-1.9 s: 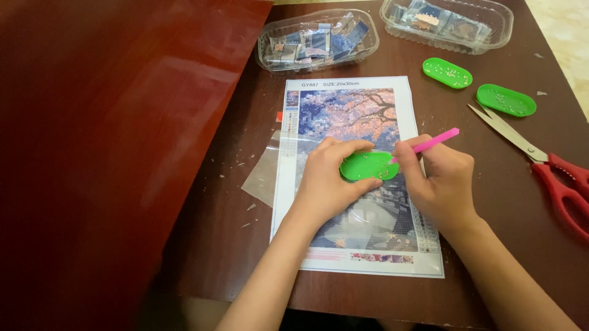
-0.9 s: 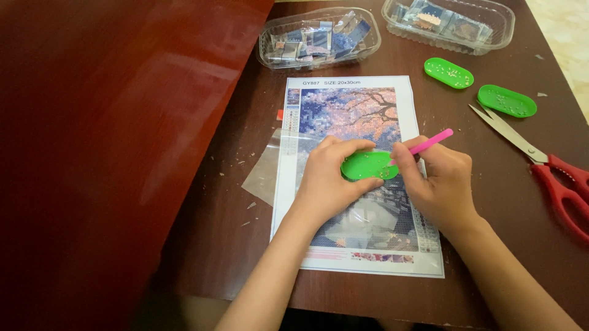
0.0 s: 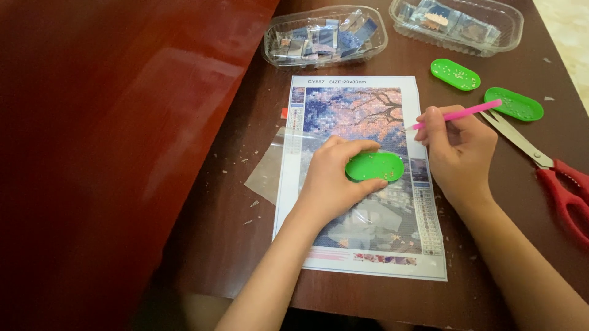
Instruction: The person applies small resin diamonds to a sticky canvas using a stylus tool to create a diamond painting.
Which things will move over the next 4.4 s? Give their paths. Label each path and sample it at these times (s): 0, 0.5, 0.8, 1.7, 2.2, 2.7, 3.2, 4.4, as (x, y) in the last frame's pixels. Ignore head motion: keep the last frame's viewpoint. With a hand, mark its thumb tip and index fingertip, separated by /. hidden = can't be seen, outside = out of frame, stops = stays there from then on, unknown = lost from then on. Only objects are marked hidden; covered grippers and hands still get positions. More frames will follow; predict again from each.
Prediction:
pink stylus pen: (455, 115) (464, 101) (458, 115) (454, 118) (454, 120) (446, 122) (445, 142) (456, 132)
right hand: (430, 114)/(423, 122) (444, 98)/(436, 106) (437, 113)/(429, 122) (433, 118)/(427, 128) (433, 120)/(427, 130) (426, 122)/(421, 131) (421, 143)/(413, 148) (435, 132)/(429, 138)

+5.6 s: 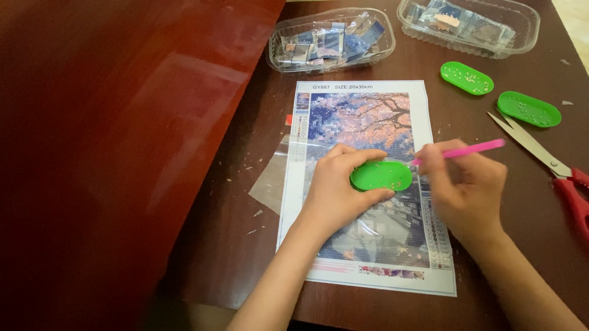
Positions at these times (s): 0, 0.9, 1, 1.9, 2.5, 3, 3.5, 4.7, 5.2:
pink stylus pen: (456, 153) (440, 161) (450, 157) (457, 136) (456, 137) (462, 141) (451, 161) (455, 128) (457, 128)
right hand: (428, 153)/(419, 158) (416, 165)/(411, 171) (427, 158)/(418, 167) (435, 136)/(428, 141) (433, 138)/(428, 143) (436, 141)/(430, 147) (424, 162)/(419, 170) (432, 129)/(426, 139) (435, 127)/(430, 135)

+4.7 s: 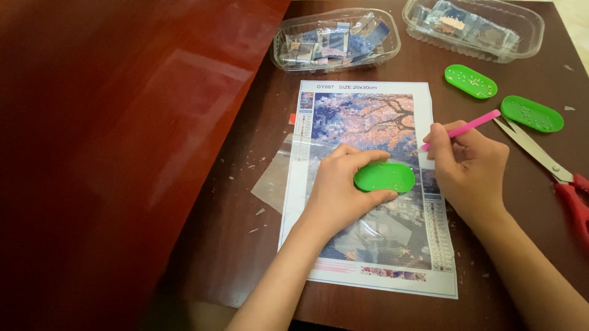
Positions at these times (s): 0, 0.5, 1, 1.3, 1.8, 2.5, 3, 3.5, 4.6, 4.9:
pink stylus pen: (458, 131) (460, 131) (454, 131) (453, 132) (452, 132) (483, 125) stops
left hand: (390, 199)/(386, 157) (390, 199)/(385, 157) (389, 197)/(385, 156) (389, 198)/(385, 157) (389, 197)/(385, 157) (388, 198)/(374, 186) stops
right hand: (435, 132)/(430, 141) (438, 130)/(433, 137) (433, 130)/(427, 141) (433, 131)/(428, 141) (432, 131)/(426, 141) (466, 118)/(448, 136) (472, 117)/(455, 134) stops

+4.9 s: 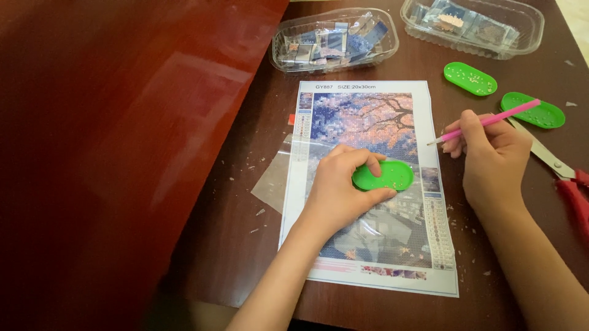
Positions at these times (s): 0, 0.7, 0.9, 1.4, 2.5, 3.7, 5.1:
pink stylus pen: (484, 122) (469, 178) (463, 191) (456, 205) (458, 182) (445, 185) (465, 153)
green oval diamond tray: (383, 176) (382, 170) (381, 168) (386, 175) (388, 187) stops
left hand: (388, 196)/(373, 181) (391, 184)/(372, 171) (389, 182)/(369, 169) (387, 192)/(380, 170) (392, 204)/(395, 175) stops
right hand: (469, 116)/(453, 131) (431, 186)/(437, 168) (429, 184)/(434, 176) (430, 201)/(430, 182) (430, 182)/(424, 185) (418, 188)/(421, 187) (438, 150)/(430, 165)

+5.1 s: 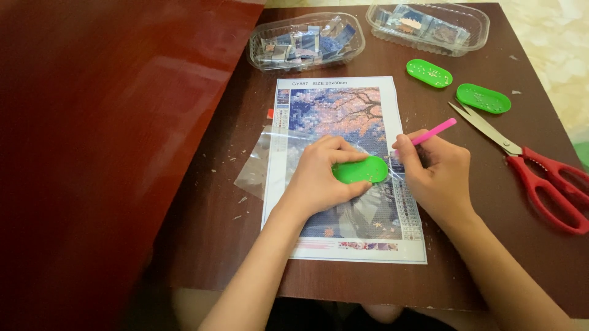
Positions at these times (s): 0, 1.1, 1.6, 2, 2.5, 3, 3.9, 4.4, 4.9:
pink stylus pen: (424, 137) (409, 153) (404, 155) (418, 151) (425, 136) (419, 139) (430, 156) (414, 160) (409, 163)
right hand: (402, 135)/(396, 150) (387, 154)/(384, 170) (385, 157)/(381, 170) (395, 155)/(389, 158) (404, 139)/(398, 145) (399, 141)/(395, 148) (401, 161)/(399, 148) (391, 173)/(388, 154) (394, 167)/(387, 150)

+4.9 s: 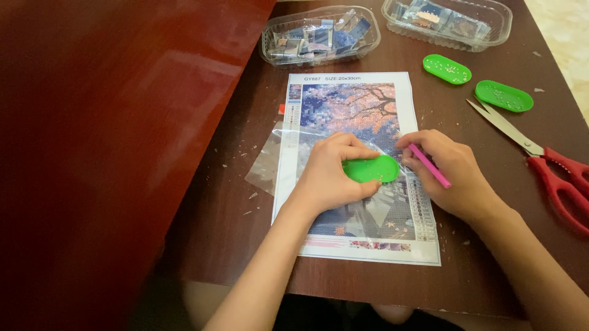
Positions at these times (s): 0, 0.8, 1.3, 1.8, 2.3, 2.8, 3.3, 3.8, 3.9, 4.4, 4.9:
pink stylus pen: (425, 161) (421, 164) (427, 158) (421, 163) (457, 154) (485, 152) (409, 184) (411, 182) (413, 180) (417, 176) (422, 177)
green oval diamond tray: (371, 169) (372, 170) (374, 164) (373, 166) (410, 154) (448, 140) stops
left hand: (375, 185)/(377, 158) (377, 185)/(379, 158) (376, 180)/(374, 145) (377, 180)/(376, 146) (378, 181)/(382, 147) (386, 192)/(395, 168) (364, 181)/(380, 167) (320, 168)/(319, 138) (332, 174)/(327, 143) (344, 190)/(295, 114) (344, 193)/(287, 118)
right hand: (409, 164)/(402, 147) (389, 160)/(394, 140) (395, 182)/(401, 139) (414, 181)/(421, 140) (462, 167)/(479, 128) (453, 164)/(480, 133) (393, 185)/(393, 162) (383, 189)/(394, 167) (384, 188)/(395, 165) (385, 186)/(397, 157) (386, 185)/(402, 158)

